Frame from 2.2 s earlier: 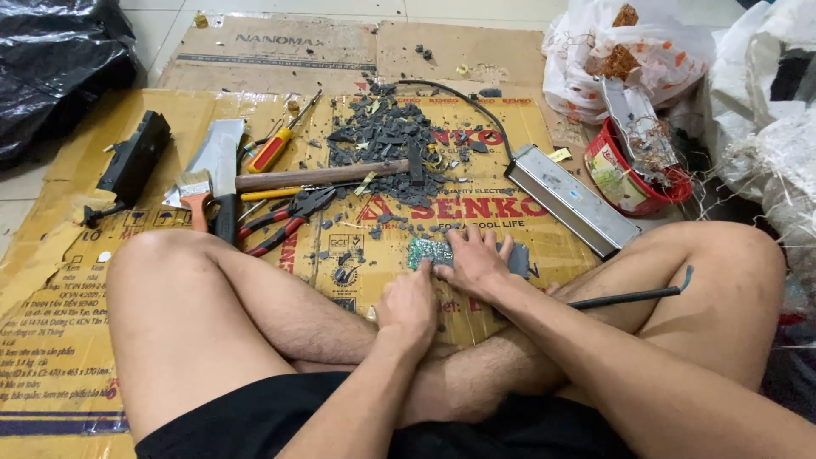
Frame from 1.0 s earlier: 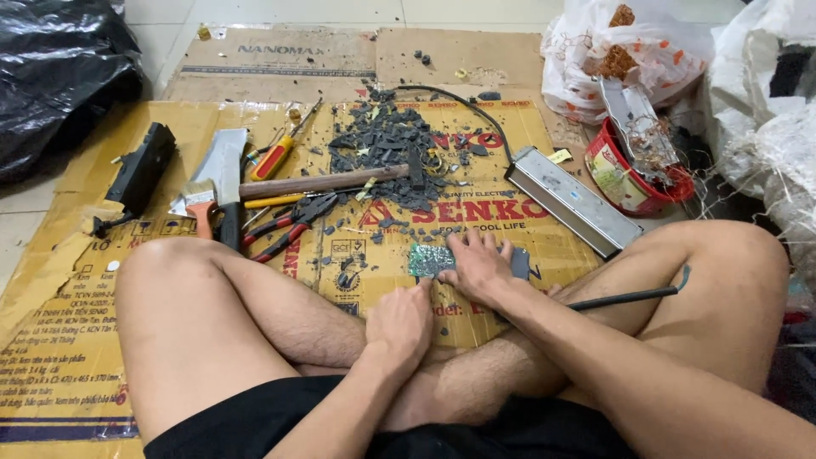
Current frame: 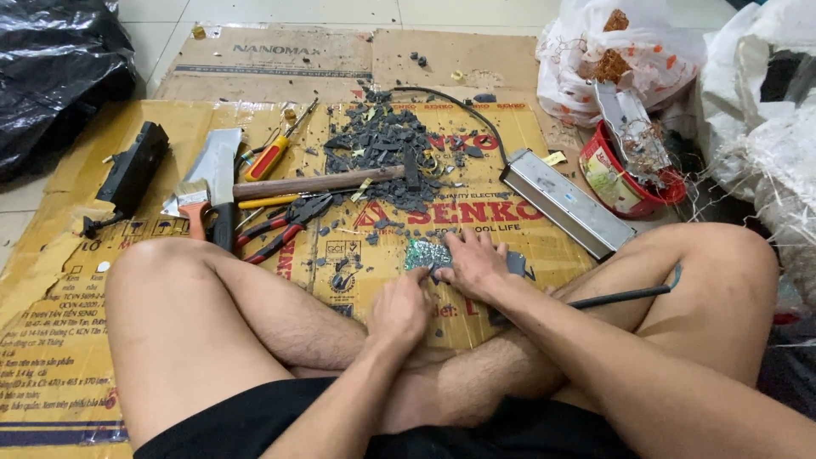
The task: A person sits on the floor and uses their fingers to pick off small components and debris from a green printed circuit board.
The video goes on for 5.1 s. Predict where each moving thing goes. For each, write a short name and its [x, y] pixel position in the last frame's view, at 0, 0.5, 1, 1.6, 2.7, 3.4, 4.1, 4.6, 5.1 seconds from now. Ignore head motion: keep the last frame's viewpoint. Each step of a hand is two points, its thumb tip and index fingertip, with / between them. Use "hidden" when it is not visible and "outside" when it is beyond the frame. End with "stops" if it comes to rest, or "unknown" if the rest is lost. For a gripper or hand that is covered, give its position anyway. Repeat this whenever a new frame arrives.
small metal scraping tool: [430, 272] hidden hidden [377, 246] hidden hidden hidden hidden hidden
left hand: [422, 285]/[431, 279] [417, 289]/[430, 286] [414, 286]/[427, 278] [385, 261]/[385, 256] [409, 305]/[418, 304] [411, 309]/[425, 301] [408, 302]/[418, 293] [406, 299]/[418, 296] [413, 300]/[416, 294]
right hand: [439, 271]/[448, 249] [436, 272]/[447, 248] [437, 274]/[448, 251] [425, 255]/[452, 237] [433, 276]/[451, 256] [442, 274]/[449, 257] stops

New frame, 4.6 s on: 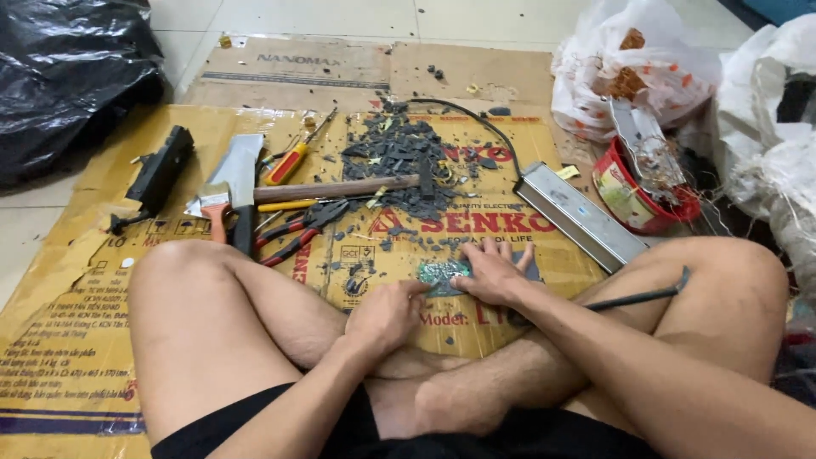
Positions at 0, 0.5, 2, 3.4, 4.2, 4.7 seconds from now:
left hand: [417, 301]/[429, 298] [423, 302]/[426, 297] [429, 291]/[432, 293] [422, 298]/[426, 296] [429, 319]/[442, 309] [450, 312]/[455, 297]

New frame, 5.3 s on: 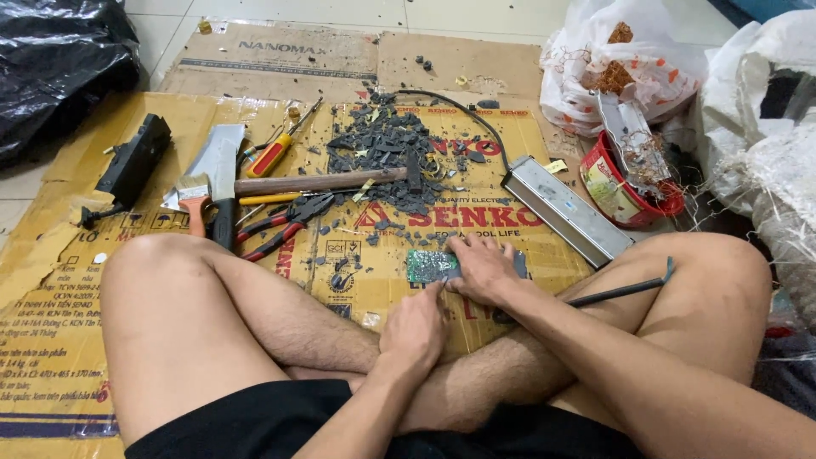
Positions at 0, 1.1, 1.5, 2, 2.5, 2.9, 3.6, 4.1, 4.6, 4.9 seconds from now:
small metal scraping tool: [441, 283] hidden hidden hidden [443, 273] [448, 273] [451, 275] [458, 271] [465, 268] [469, 266]
left hand: [439, 304]/[447, 291] [438, 300]/[447, 281] [442, 298]/[449, 281] [434, 280]/[437, 266] [438, 290]/[444, 281] [450, 302]/[456, 284] [452, 293]/[457, 285] [463, 292]/[464, 287] [451, 252]/[452, 246] [470, 283]/[471, 280]
right hand: [448, 284]/[451, 251] [446, 283]/[451, 254] [445, 280]/[451, 253] [450, 277]/[455, 251] [459, 280]/[459, 244] [458, 280]/[460, 251] [458, 280]/[462, 246] [462, 279]/[462, 251] [462, 276]/[469, 245] [471, 281]/[475, 251]

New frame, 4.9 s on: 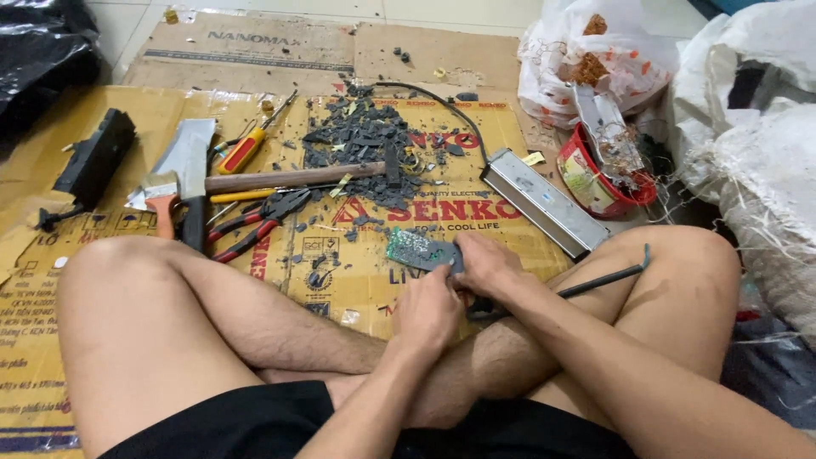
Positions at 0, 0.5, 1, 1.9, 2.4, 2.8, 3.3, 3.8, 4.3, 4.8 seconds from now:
small metal scraping tool: [450, 265] hidden hidden hidden hidden [414, 261] [431, 268] hidden hidden hidden
left hand: [452, 282]/[453, 278] [460, 283]/[453, 282] [447, 283]/[448, 272] [448, 276]/[451, 266] [445, 277]/[447, 265] [407, 265]/[408, 260] [424, 290]/[433, 278] [434, 281]/[435, 272] [442, 281]/[430, 264] [407, 275]/[413, 261]
right hand: [454, 279]/[457, 249] [460, 280]/[458, 252] [454, 279]/[456, 251] [455, 278]/[457, 253] [454, 280]/[458, 249] [449, 289]/[448, 251] [440, 287]/[444, 255] [445, 278]/[447, 256] [442, 278]/[443, 255] [432, 271]/[445, 257]

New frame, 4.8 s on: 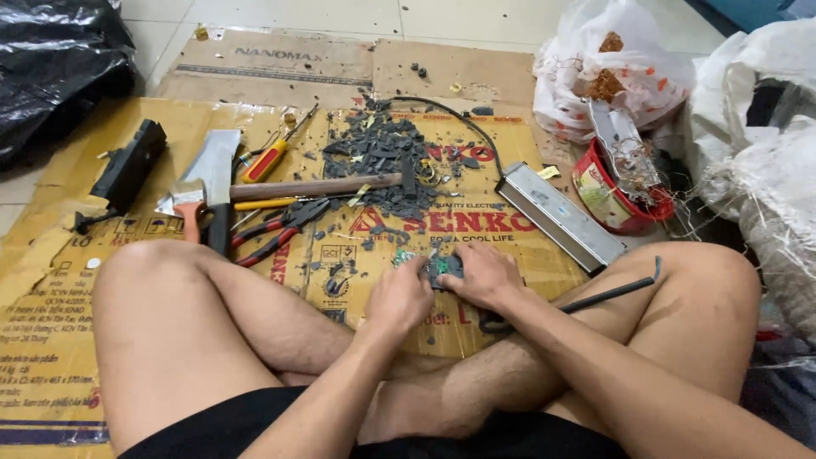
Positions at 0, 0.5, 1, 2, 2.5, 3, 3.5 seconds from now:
left hand: [419, 278]/[424, 264] [438, 287]/[439, 277] [434, 293]/[433, 284] [438, 290]/[431, 279] stops

